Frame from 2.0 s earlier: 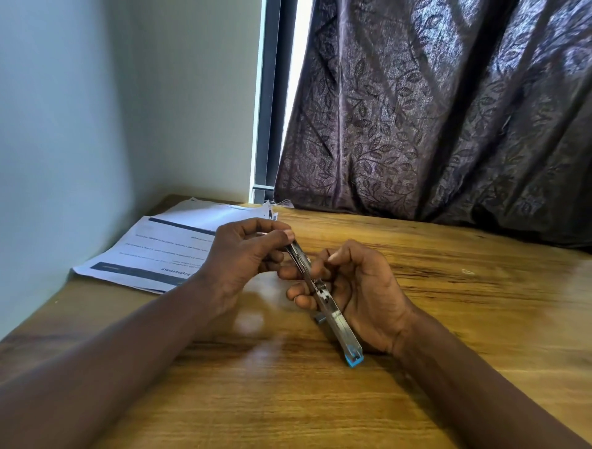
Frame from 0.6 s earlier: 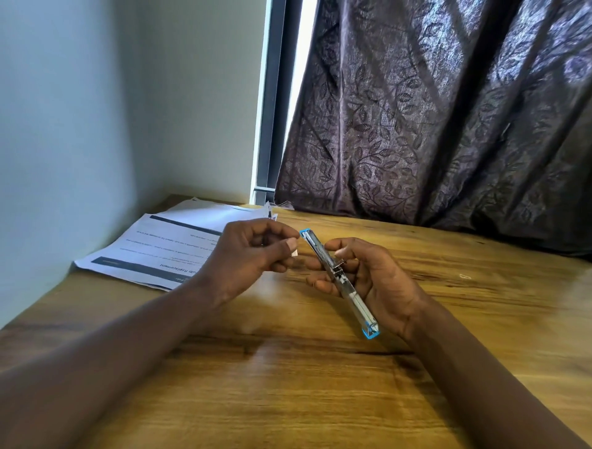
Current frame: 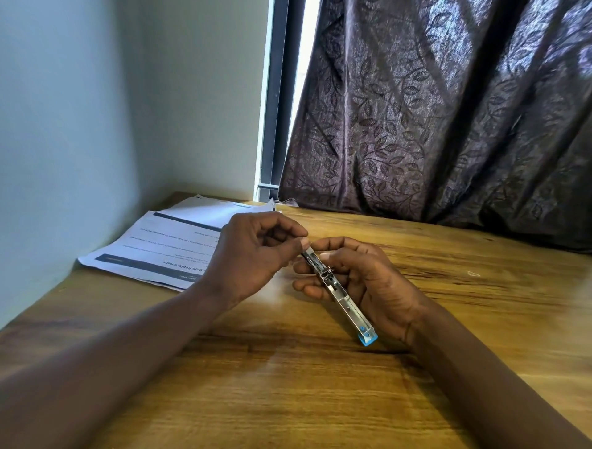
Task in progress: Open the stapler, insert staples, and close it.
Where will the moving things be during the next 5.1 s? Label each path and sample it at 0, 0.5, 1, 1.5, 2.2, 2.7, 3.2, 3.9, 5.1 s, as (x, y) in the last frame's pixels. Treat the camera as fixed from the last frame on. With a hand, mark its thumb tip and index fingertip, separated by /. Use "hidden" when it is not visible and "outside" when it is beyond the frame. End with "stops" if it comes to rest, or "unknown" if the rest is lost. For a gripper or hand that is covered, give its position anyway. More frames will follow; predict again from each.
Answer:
metal stapler with blue tips: (330, 279) (327, 285) (323, 283) (321, 276) (329, 275) (332, 274) (323, 281) (327, 298) (320, 250)
small strip of staples: (309, 252) (309, 264) hidden hidden hidden hidden hidden hidden hidden
left hand: (305, 242)/(303, 235) (310, 252)/(304, 241) (309, 258)/(304, 225) (290, 229)/(302, 229) (300, 234)/(306, 225) (303, 240)/(308, 230) (299, 252)/(304, 245) (291, 243)/(296, 250) (300, 238)/(305, 238)
right hand: (318, 261)/(307, 253) (311, 265)/(307, 252) (309, 263)/(307, 239) (309, 261)/(305, 234) (315, 256)/(306, 243) (317, 254)/(308, 239) (312, 263)/(304, 247) (303, 268)/(311, 256) (311, 257)/(313, 236)

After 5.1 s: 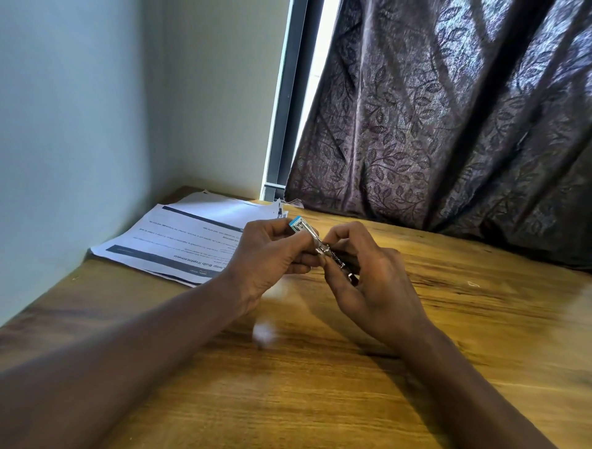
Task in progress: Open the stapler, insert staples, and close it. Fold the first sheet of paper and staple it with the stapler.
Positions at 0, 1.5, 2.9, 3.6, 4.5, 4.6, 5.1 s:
metal stapler with blue tips: (331, 254) (310, 247) (328, 249) (327, 248) (226, 311) (230, 323) (222, 342)
left hand: (312, 241)/(315, 241) (280, 213)/(286, 226) (325, 265)/(330, 227) (326, 263)/(328, 223) (252, 316)/(253, 285) (260, 328)/(257, 290) (279, 242)/(259, 222)
right hand: (322, 260)/(326, 240) (323, 256)/(332, 242) (319, 263)/(336, 251) (320, 262)/(333, 249) (303, 279)/(307, 264) (302, 287)/(305, 264) (337, 262)/(350, 251)

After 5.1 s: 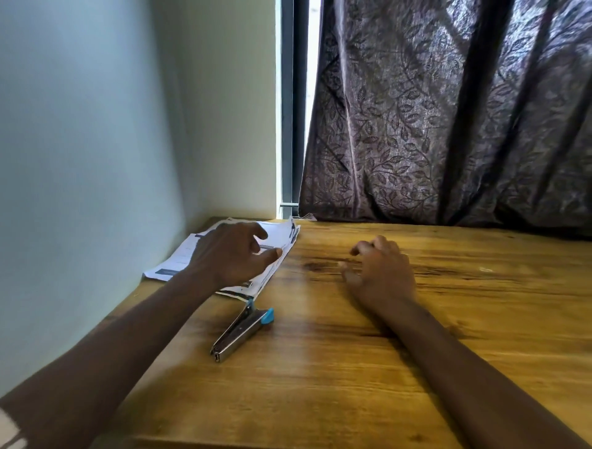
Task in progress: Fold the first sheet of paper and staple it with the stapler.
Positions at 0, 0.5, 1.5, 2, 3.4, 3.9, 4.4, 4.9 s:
blue and white staple box: (391, 272) (398, 268) (506, 299) stops
printed sheet titled Desk Lamp Bulb Replacement: (217, 252) (217, 252) (204, 250) (204, 247) (308, 229) (310, 235) (315, 242) (314, 201)
left hand: (283, 248)/(267, 235) (300, 257)/(282, 241) (281, 252)/(272, 247) (275, 236)/(270, 228) (266, 216)/(270, 214) (267, 229)/(271, 215) (282, 235)/(283, 215) (274, 209)/(277, 205)
right hand: (338, 261)/(352, 251) (387, 267)/(403, 253) (336, 254)/(341, 243) (346, 245)/(345, 246) (392, 211)/(355, 234) (364, 233)/(358, 227) (366, 229)/(369, 213) (384, 208)/(385, 199)

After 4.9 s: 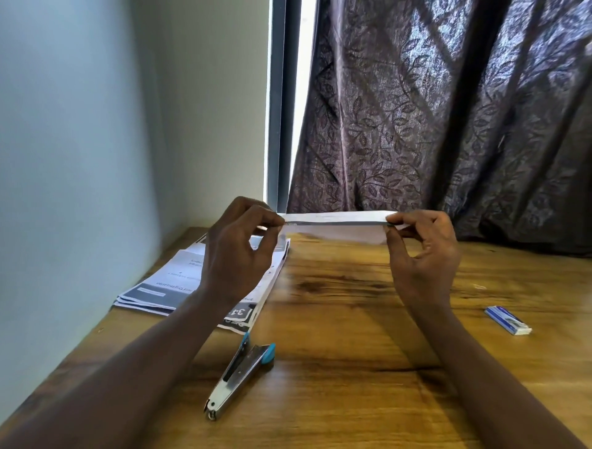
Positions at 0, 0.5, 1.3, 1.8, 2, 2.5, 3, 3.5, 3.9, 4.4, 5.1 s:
printed sheet titled Desk Lamp Bulb Replacement: (335, 225) (359, 294) (357, 307) (352, 307) (347, 304) (349, 310) (370, 315) (350, 299) (348, 298) (360, 308) (362, 303)
left hand: (272, 226)/(276, 222) (302, 300)/(307, 296) (354, 309)/(335, 309) (338, 307)/(324, 315) (314, 303)/(299, 308) (304, 299)/(290, 301) (380, 320)/(368, 330) (432, 335)/(414, 346) (394, 319)/(376, 284) (374, 303)/(339, 269) (324, 264)/(324, 254)
right hand: (392, 227)/(393, 217) (434, 253)/(417, 250) (351, 290)/(347, 273) (347, 291)/(337, 278) (348, 291)/(337, 278) (354, 295)/(345, 283) (353, 294)/(345, 282) (356, 297)/(351, 283) (372, 300)/(374, 248) (377, 283)/(386, 277) (377, 278)/(391, 271)

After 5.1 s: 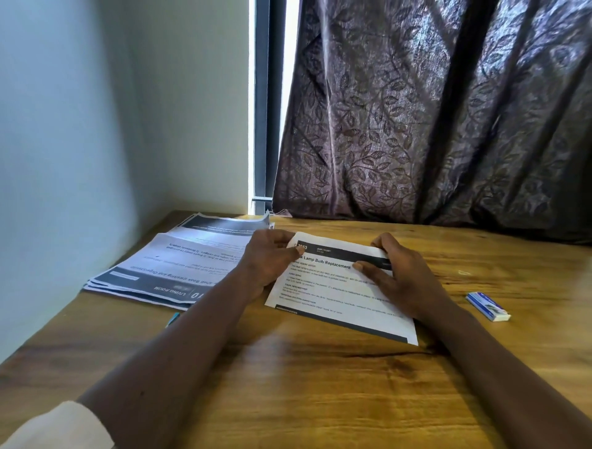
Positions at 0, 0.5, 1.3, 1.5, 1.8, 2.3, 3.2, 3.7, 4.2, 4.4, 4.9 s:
metal stapler with blue tips: (173, 320) (173, 320) (173, 320) (173, 320) (168, 343) (273, 233) (287, 265) (294, 270) stops
printed sheet titled Desk Lamp Bulb Replacement: (340, 288) (345, 300) (340, 307) (342, 311) (349, 312) (355, 308) (365, 297) (370, 296) stops
left hand: (303, 248)/(304, 239) (320, 259)/(317, 256) (284, 251)/(265, 239) (234, 312)/(197, 276) (191, 343)/(175, 313) (285, 240)/(282, 234) (292, 270)/(297, 269) (296, 273)/(298, 259) (299, 276)/(307, 261) (300, 275)/(307, 264) (302, 273)/(309, 271)
right hand: (356, 263)/(371, 256) (332, 249)/(334, 245) (308, 259)/(309, 264) (308, 260)/(309, 264) (310, 265)/(307, 262) (323, 258)/(311, 255) (331, 245)/(325, 242) (325, 247)/(320, 243) (321, 248)/(317, 244) stops

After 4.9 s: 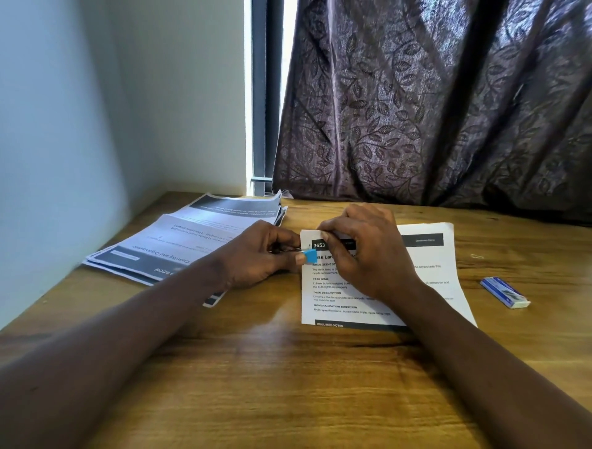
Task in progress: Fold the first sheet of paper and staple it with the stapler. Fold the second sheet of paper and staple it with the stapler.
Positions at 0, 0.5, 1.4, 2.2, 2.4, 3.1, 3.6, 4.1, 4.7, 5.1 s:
metal stapler with blue tips: (299, 254) (282, 262) (282, 282) stops
printed sheet titled Desk Lamp Bulb Replacement: (379, 280) (387, 282) (359, 209) (393, 224) stops
printed sheet headed 3410 Living Room: (188, 239) (188, 239) (188, 239) (188, 239) (188, 239) (188, 239) (204, 243) (196, 213) (199, 187) (264, 81)
left hand: (305, 257)/(312, 254) (293, 271)/(299, 247) (301, 199)/(302, 204) (353, 218)/(343, 217) (362, 213)/(342, 216) (211, 203)/(192, 198) (198, 229)/(161, 207) (158, 162)/(153, 147) (208, 142)/(190, 111) (243, 170)/(195, 124)
right hand: (325, 233)/(321, 228) (335, 226)/(330, 223) (431, 196)/(446, 180) (400, 252)/(424, 240) (399, 252)/(421, 240) (291, 267)/(296, 244) (276, 279)/(280, 260) (284, 254)/(282, 233) (213, 133)/(225, 131) (342, 32)/(355, 62)

